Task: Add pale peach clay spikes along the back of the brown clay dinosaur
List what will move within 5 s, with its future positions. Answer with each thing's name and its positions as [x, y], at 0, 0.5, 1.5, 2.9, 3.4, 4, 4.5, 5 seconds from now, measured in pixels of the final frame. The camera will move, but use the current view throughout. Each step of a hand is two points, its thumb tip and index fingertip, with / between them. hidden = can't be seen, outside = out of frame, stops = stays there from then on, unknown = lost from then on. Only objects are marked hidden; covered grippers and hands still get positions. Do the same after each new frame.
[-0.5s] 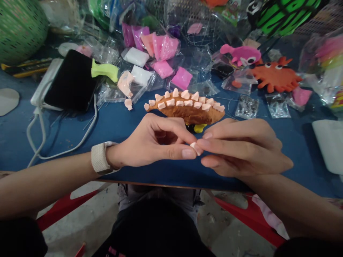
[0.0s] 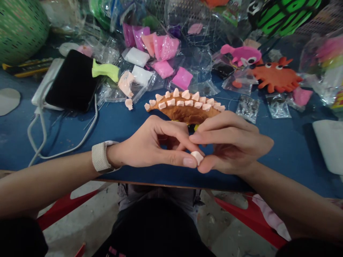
pale peach clay spike: [197, 156] [195, 150] [193, 147] [201, 154] [201, 154] [196, 149] [198, 152] [191, 152]
left hand: [203, 176]/[200, 162] [205, 174]/[199, 157] [206, 168]/[199, 155] [203, 162]/[200, 157] [206, 165]/[202, 157] [204, 174]/[199, 154] [198, 169]/[194, 155] [201, 180]/[189, 155]
right hand: [188, 170]/[186, 140] [199, 151]/[196, 156] [196, 149]/[190, 160] [189, 150]/[195, 151] [200, 155]/[216, 151] [192, 155]/[201, 151] [192, 155]/[186, 144] [183, 146]/[183, 148]

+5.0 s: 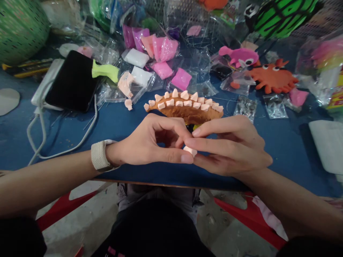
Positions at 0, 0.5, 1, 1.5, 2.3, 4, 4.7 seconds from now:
pale peach clay spike: [190, 151] [191, 149] [191, 145] [194, 144] [196, 142] [248, 107] [222, 111]
left hand: [200, 178]/[188, 154] [200, 173]/[192, 154] [201, 165]/[189, 154] [202, 154]/[193, 152] [201, 148]/[196, 151] [190, 180]/[174, 177] [190, 177]/[176, 176]
right hand: [182, 145]/[181, 147] [193, 155]/[188, 145] [186, 152]/[188, 146] [185, 148]/[191, 144] [184, 142]/[189, 140] [236, 107]/[258, 88] [222, 112]/[217, 113]

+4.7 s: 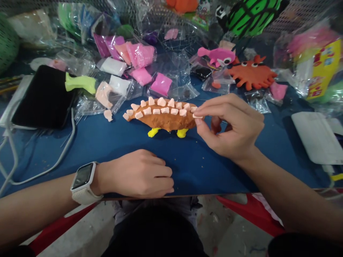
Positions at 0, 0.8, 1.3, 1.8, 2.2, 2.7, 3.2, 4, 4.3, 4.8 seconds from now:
pale peach clay spike: [198, 116] [194, 115] [193, 116] [192, 116] stops
small pale peach clay piece: [108, 115] [108, 115] [108, 115] [108, 115] [108, 115] [108, 115] [108, 115] [152, 139] [173, 150] [172, 148]
left hand: [174, 187]/[163, 186] [174, 187]/[164, 185] [174, 187]/[163, 185] [174, 187]/[162, 185] [173, 186]/[162, 185] [174, 186]/[162, 185] [172, 175]/[163, 173] [121, 97]/[119, 103] [181, 156]/[172, 150] [180, 157]/[176, 152]
right hand: [199, 117]/[193, 118] [196, 116]/[190, 118] [196, 115]/[187, 117] [194, 117]/[189, 119] [196, 116]/[188, 119] [196, 114]/[187, 115] [195, 117]/[189, 111] [202, 118]/[198, 115] [170, 155]/[173, 145] [177, 149]/[172, 149]

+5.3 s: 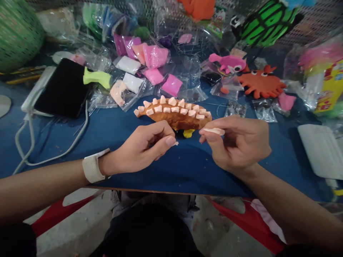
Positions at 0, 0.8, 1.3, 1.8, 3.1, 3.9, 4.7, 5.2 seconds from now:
small pale peach clay piece: [214, 131] [213, 149] [207, 144] hidden [175, 145] stops
tiny pale peach clay scrap: [176, 143] [170, 165] [172, 162] hidden hidden hidden hidden hidden
left hand: [179, 136]/[169, 148] [177, 168]/[174, 168] [180, 170]/[176, 162] [175, 156]/[174, 155] [182, 156]/[178, 147] [181, 153]/[173, 146] [187, 164]/[172, 151] [186, 158]/[173, 150]
right hand: [199, 131]/[201, 128] [186, 151]/[197, 150] [193, 146]/[190, 141] [187, 151]/[184, 144] [178, 140]/[172, 144] [172, 145]/[172, 142] [173, 143]/[171, 145] [174, 142]/[173, 143]

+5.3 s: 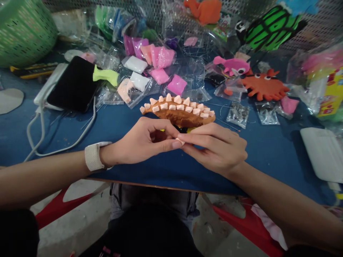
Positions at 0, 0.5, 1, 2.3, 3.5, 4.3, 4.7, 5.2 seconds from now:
left hand: [189, 147]/[178, 145] [191, 151]/[179, 147] [190, 150]/[178, 143] [183, 145]/[180, 144] [182, 140]/[180, 142] [184, 139]/[180, 140] [186, 139]/[183, 142] [190, 146]/[182, 146]

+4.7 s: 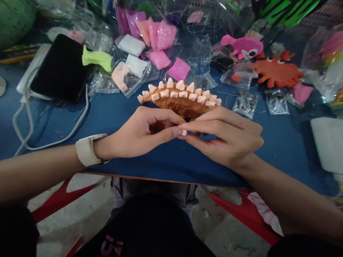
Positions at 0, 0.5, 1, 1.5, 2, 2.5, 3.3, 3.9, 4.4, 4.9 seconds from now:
left hand: [189, 130]/[185, 134] [194, 138]/[184, 138] [191, 140]/[185, 135] [194, 145]/[183, 137] [194, 148]/[182, 138] [198, 149]/[181, 138] [196, 145]/[185, 138] [183, 131]/[197, 123] [185, 135]/[188, 131] [185, 136]/[190, 130]
right hand: [178, 130]/[177, 128] [180, 131]/[178, 129] [181, 128]/[179, 130] [180, 128]/[179, 131] [179, 129]/[179, 131] [178, 131]/[175, 132] [181, 129]/[180, 130] [182, 133]/[185, 130] stops

